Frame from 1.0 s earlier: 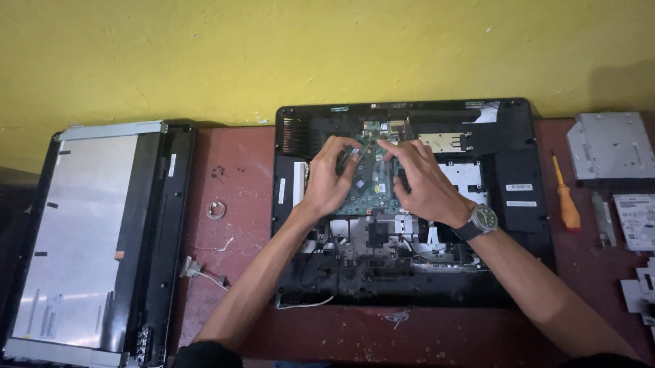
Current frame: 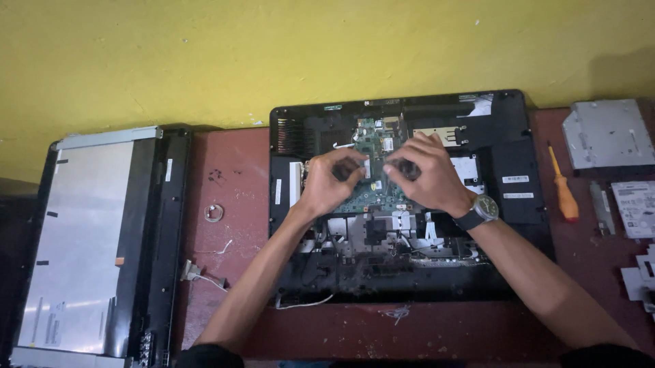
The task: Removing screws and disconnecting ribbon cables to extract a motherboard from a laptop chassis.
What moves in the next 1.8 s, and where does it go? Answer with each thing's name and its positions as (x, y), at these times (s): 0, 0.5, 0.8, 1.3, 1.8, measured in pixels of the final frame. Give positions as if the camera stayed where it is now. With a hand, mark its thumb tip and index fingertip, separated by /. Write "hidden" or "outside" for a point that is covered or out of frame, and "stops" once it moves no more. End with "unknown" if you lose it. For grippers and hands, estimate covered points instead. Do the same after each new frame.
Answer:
green RAM module with white label: (368, 167) (370, 171) (373, 174) stops
left hand: (366, 176)/(370, 163) (370, 182)/(366, 162) (370, 184)/(363, 159) (371, 189)/(372, 157) (374, 191)/(374, 159)

